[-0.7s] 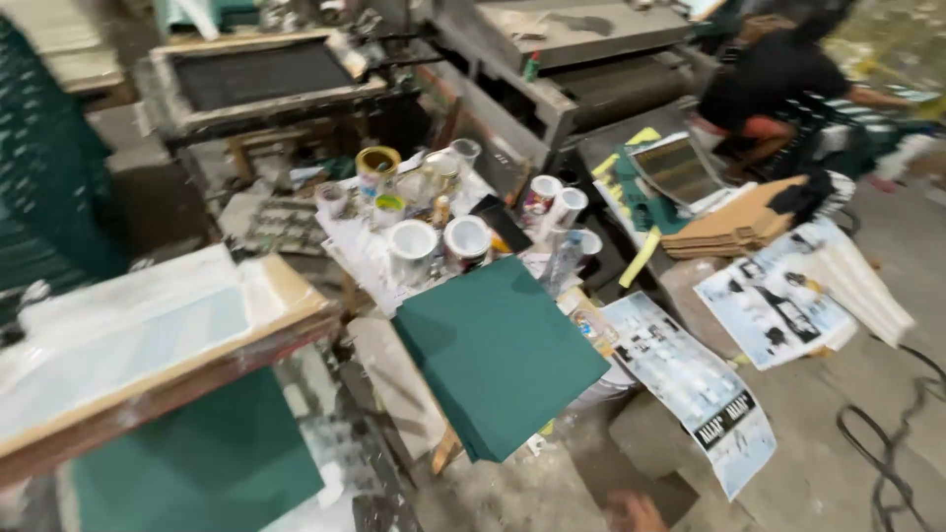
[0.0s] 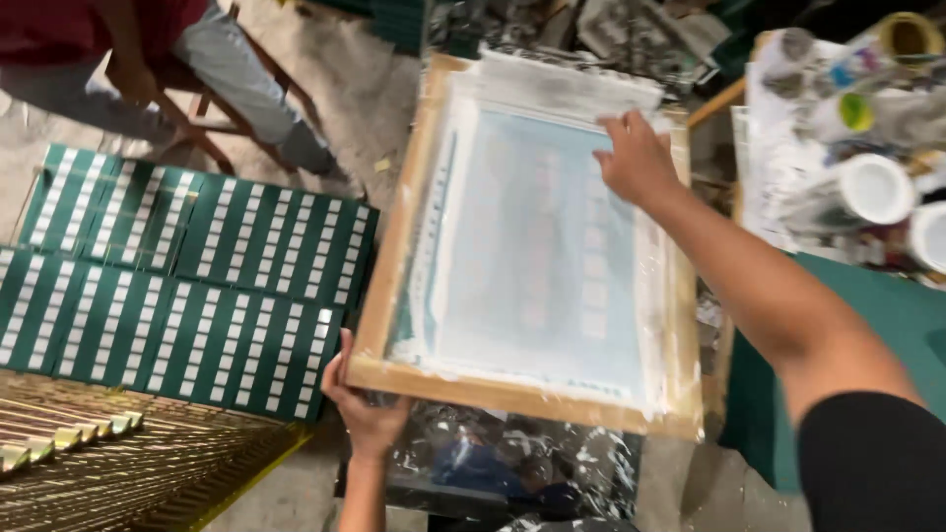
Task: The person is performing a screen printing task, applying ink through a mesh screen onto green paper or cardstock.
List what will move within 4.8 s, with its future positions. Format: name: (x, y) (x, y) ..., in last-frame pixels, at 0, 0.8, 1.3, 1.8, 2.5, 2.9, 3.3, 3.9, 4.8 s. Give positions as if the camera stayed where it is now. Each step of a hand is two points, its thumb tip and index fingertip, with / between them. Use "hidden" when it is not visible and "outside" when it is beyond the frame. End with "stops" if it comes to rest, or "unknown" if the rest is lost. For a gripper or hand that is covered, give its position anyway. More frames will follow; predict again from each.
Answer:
wooden screen printing frame: (532, 248) (515, 210) (489, 233) (486, 279) (513, 265) (560, 246) (498, 329) (781, 342) (781, 342)
ink-covered squeegee: (573, 103) (599, 102) (539, 306) (522, 327) (567, 136) (594, 129) (540, 102) hidden hidden
blank green cardstock sheet: (865, 332) (865, 332) (865, 332) (865, 332) (865, 332) (865, 332) (865, 332) (865, 332) (629, 316)
left hand: (414, 379)/(343, 357) (417, 384)/(370, 353) (416, 369)/(353, 338) (428, 362)/(351, 332) (418, 408)/(358, 388) (404, 382)/(396, 370) (329, 436)/(294, 417) (629, 318)/(612, 304) (489, 355)/(475, 358)
right hand: (597, 157)/(603, 123) (585, 105)/(575, 80) (536, 305)/(527, 286) (506, 346)/(506, 312) (542, 145)/(548, 109) (557, 128)/(568, 93) (695, 136)/(715, 121) outside outside

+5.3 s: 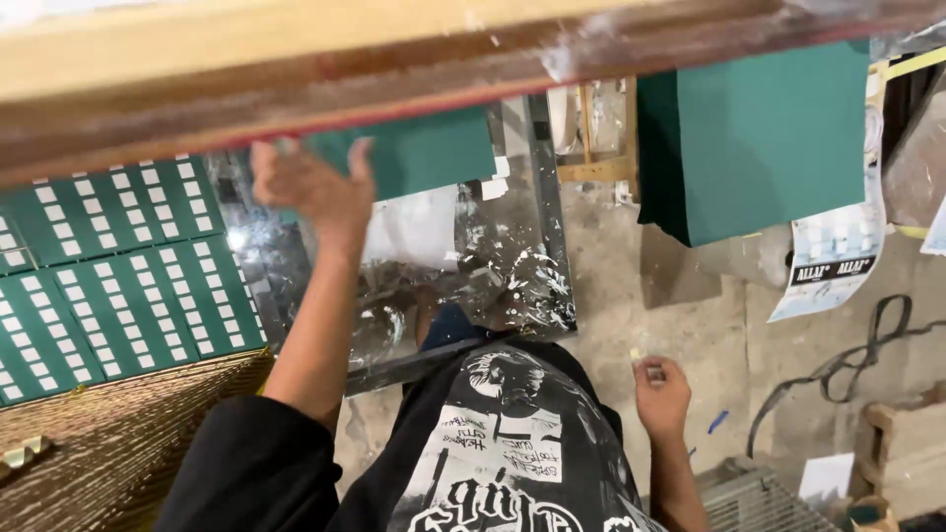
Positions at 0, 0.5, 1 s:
blank green cardstock sheet: (392, 145) (372, 149) (355, 153)
left hand: (369, 148)/(304, 141) (484, 166)/(475, 127) (487, 180)/(470, 102)
right hand: (636, 361)/(644, 360) (633, 390)/(642, 392) (643, 395)/(651, 397)

